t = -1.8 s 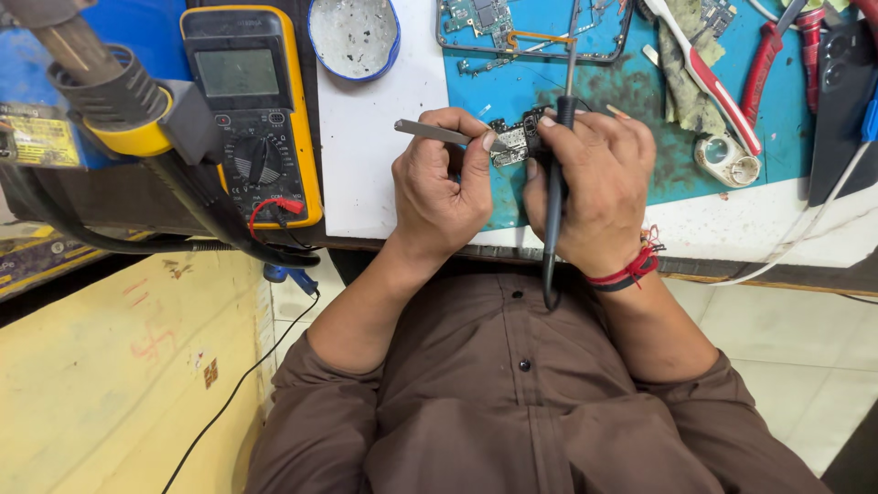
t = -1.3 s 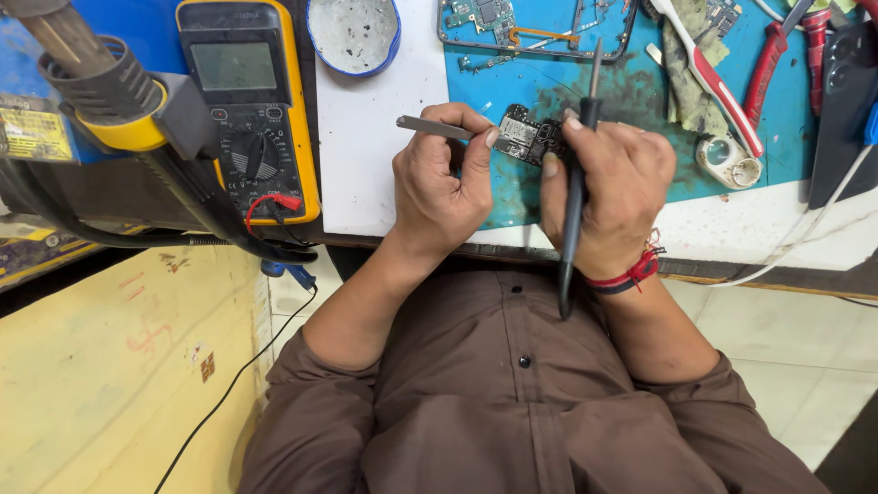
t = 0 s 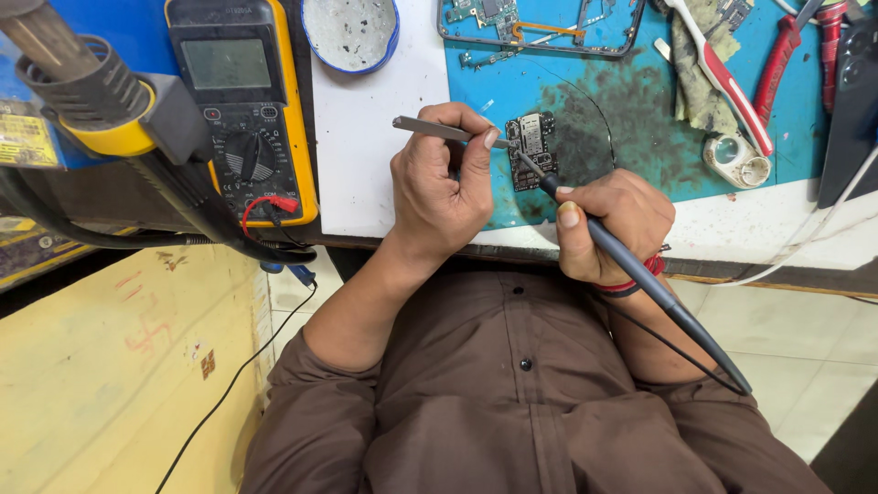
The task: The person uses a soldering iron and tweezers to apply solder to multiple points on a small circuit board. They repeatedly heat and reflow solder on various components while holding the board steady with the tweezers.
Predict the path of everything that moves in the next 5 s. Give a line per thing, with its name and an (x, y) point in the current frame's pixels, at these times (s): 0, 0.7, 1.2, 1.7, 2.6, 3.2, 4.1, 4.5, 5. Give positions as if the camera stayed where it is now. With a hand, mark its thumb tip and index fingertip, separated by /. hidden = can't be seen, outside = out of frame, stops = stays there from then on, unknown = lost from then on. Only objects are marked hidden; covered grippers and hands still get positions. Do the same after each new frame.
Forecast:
metal tweezers: (447, 133) (535, 103) (577, 85) (577, 66) (603, 88) (594, 81) (586, 83) (584, 73) (578, 75)
soldering iron: (616, 251) (722, 234) (765, 219) (779, 201) (788, 210) (777, 201) (764, 204) (763, 196) (753, 195)
left hand: (492, 135)/(480, 129) (577, 94)/(564, 90) (621, 83)/(609, 76) (630, 63)/(616, 52) (648, 85)/(637, 78) (640, 80)/(629, 73) (629, 82)/(620, 75) (629, 72)/(620, 64) (621, 73)/(611, 67)
right hand: (566, 204)/(575, 204) (659, 171)/(666, 178) (704, 160)/(709, 168) (721, 140)/(726, 149) (732, 152)/(738, 163) (722, 143)/(728, 154) (710, 148)/(718, 159) (711, 139)/(717, 149) (702, 138)/(708, 149)

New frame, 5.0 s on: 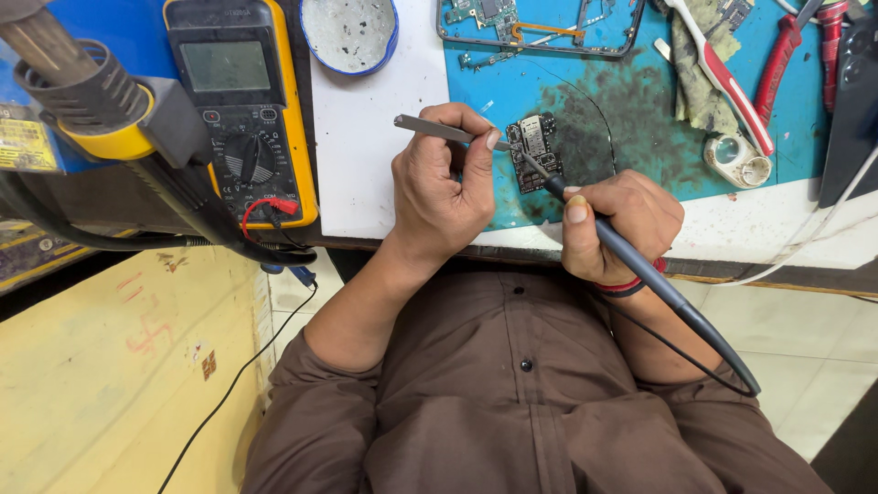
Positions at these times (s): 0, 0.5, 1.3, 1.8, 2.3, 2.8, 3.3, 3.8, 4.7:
metal tweezers: (449, 133) (448, 139) (416, 153) (432, 201) (464, 193) (485, 164) (475, 160) (461, 157) (446, 161)
soldering iron: (621, 248) (619, 254) (544, 201) (571, 246) (620, 250) (694, 258) (675, 246) (653, 243) (632, 244)
small black circuit board: (532, 152) (532, 152) (514, 169) (524, 201) (539, 199) (530, 177) stops
left hand: (491, 131)/(479, 125) (490, 137)/(478, 132) (460, 146)/(444, 137) (476, 195)/(456, 187) (510, 190)/(494, 182) (530, 163)/(516, 158) (518, 158)/(506, 153) (503, 158)/(491, 154) (487, 162)/(476, 157)
right hand: (572, 193)/(583, 201) (567, 200)/(579, 206) (515, 213)/(529, 139) (521, 245)/(571, 187) (566, 230)/(625, 180) (640, 213)/(644, 212) (615, 199)/(625, 202) (596, 196)/(606, 199) (577, 198)/(586, 203)

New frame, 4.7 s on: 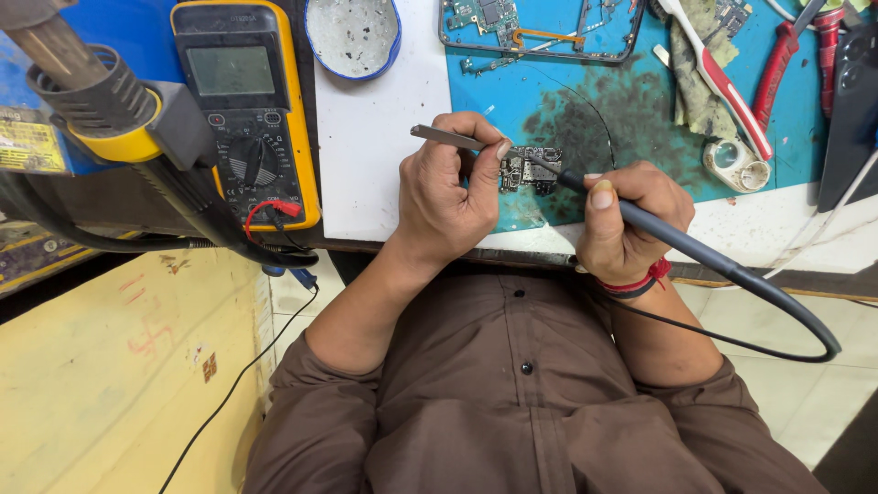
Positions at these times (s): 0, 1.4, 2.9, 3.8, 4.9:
metal tweezers: (460, 140) (463, 144) (479, 140) (486, 117) (496, 103)
soldering iron: (660, 229) (667, 233) (687, 228) (689, 208) (709, 195)
left hand: (504, 141)/(492, 136) (504, 144)/(492, 142) (522, 140)/(511, 137) (530, 115)/(516, 109) (540, 100)/(528, 97)
right hand: (600, 180)/(609, 186) (606, 184)/(615, 190) (625, 180)/(631, 186) (631, 160)/(636, 169) (647, 144)/(651, 154)

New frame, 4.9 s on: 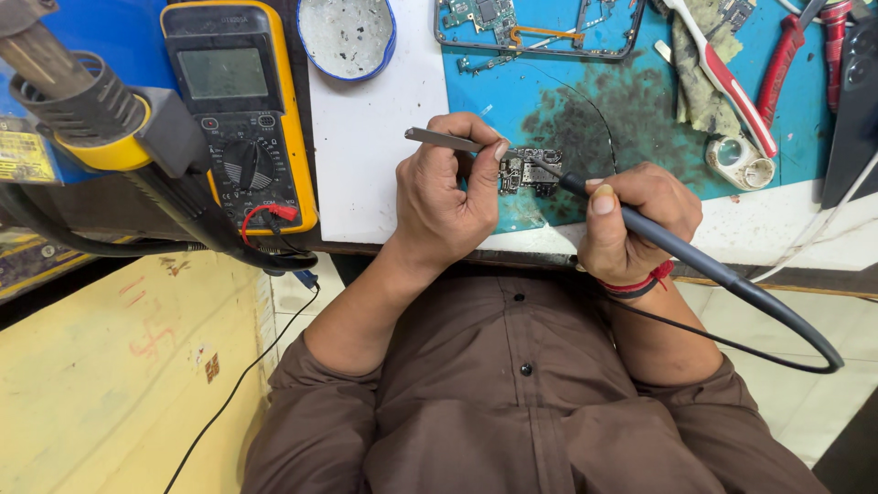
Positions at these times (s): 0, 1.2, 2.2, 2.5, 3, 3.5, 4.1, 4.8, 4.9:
metal tweezers: (457, 143) (462, 142) (467, 132) (471, 132) (486, 131) (487, 133) (486, 133) (490, 136) (493, 138)
soldering iron: (658, 236) (664, 235) (588, 200) (677, 201) (692, 241) (691, 238) (689, 238) (696, 241) (698, 241)
small black circuit board: (531, 170) (531, 170) (538, 132) (553, 132) stops
left hand: (500, 140)/(487, 138) (505, 140)/(493, 137) (512, 126)/(494, 116) (518, 126)/(502, 116) (533, 129)/(518, 120) (536, 128)/(521, 115) (538, 129)/(520, 117) (540, 132)/(523, 120) (541, 134)/(526, 122)
right hand: (601, 185)/(608, 192) (606, 182)/(611, 192) (536, 187)/(573, 137) (630, 163)/(657, 137) (632, 180)/(641, 183) (631, 178)/(640, 184) (630, 181)/(638, 186) (640, 181)/(646, 186) (642, 183)/(648, 187)

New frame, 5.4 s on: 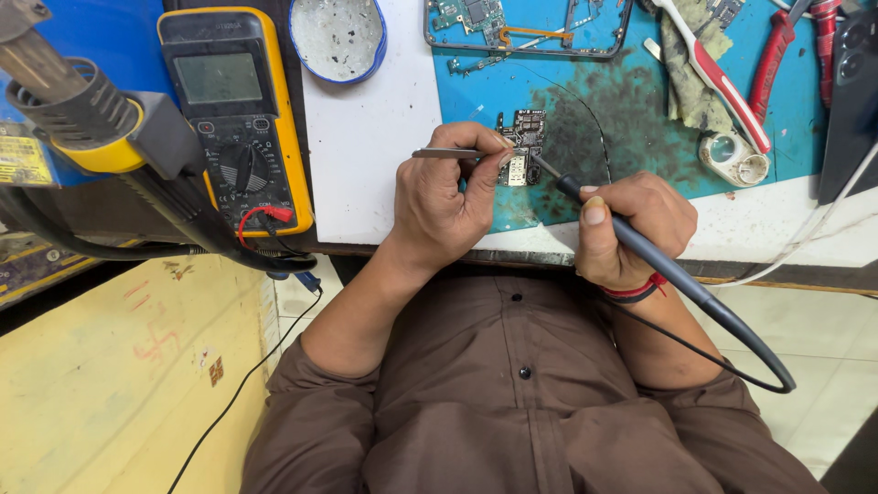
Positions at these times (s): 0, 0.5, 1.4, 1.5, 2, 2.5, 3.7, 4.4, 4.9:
metal tweezers: (461, 154) (464, 155) (446, 163) (444, 165) (425, 172) (435, 159) (446, 155) stops
soldering iron: (645, 248) (645, 249) (573, 204) (561, 202) (554, 201) (629, 245) (636, 267) stops
small black circuit board: (521, 147) (521, 147) (521, 147) (523, 161) (518, 164) (524, 159) stops
left hand: (505, 150)/(490, 142) (506, 150)/(492, 142) (489, 158)/(471, 149) (484, 160)/(466, 152) (470, 162)/(448, 154) (477, 154)/(464, 149) (486, 150)/(474, 148) stops
right hand: (591, 195)/(601, 200) (593, 193)/(603, 197) (531, 202)/(560, 151) (530, 217)/(546, 156) (524, 195)/(542, 147) (585, 201)/(604, 179) (574, 213)/(582, 213) stops

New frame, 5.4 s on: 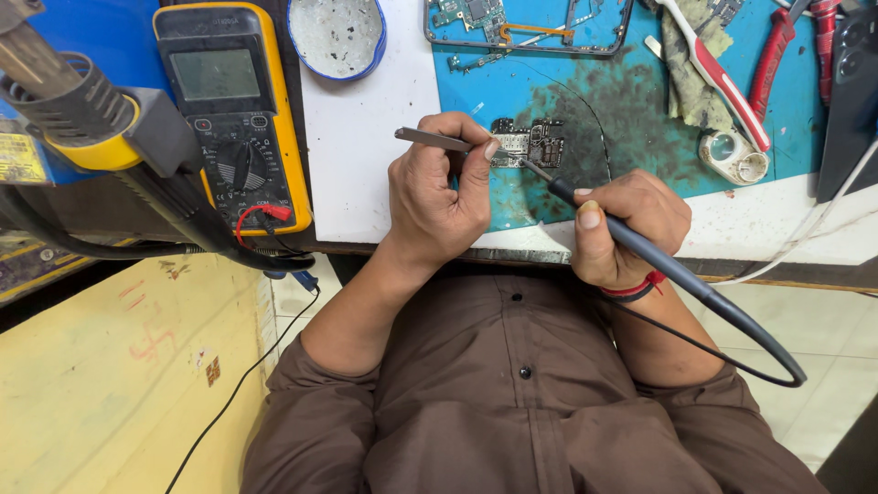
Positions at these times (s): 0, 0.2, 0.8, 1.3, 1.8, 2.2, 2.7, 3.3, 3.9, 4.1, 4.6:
soldering iron: (649, 251) (622, 224) (588, 217) (646, 252) (640, 248) (639, 248) (642, 247) (640, 246) (644, 247) (650, 248) (604, 213)
right hand: (586, 202)/(596, 201) (584, 174)/(595, 152) (561, 175)/(574, 152) (586, 203)/(595, 202) (580, 194)/(590, 197) (580, 194)/(591, 197) (582, 194)/(592, 197) (581, 194)/(590, 194) (584, 193)/(593, 196) (592, 185)/(599, 176) (570, 179)/(589, 150)

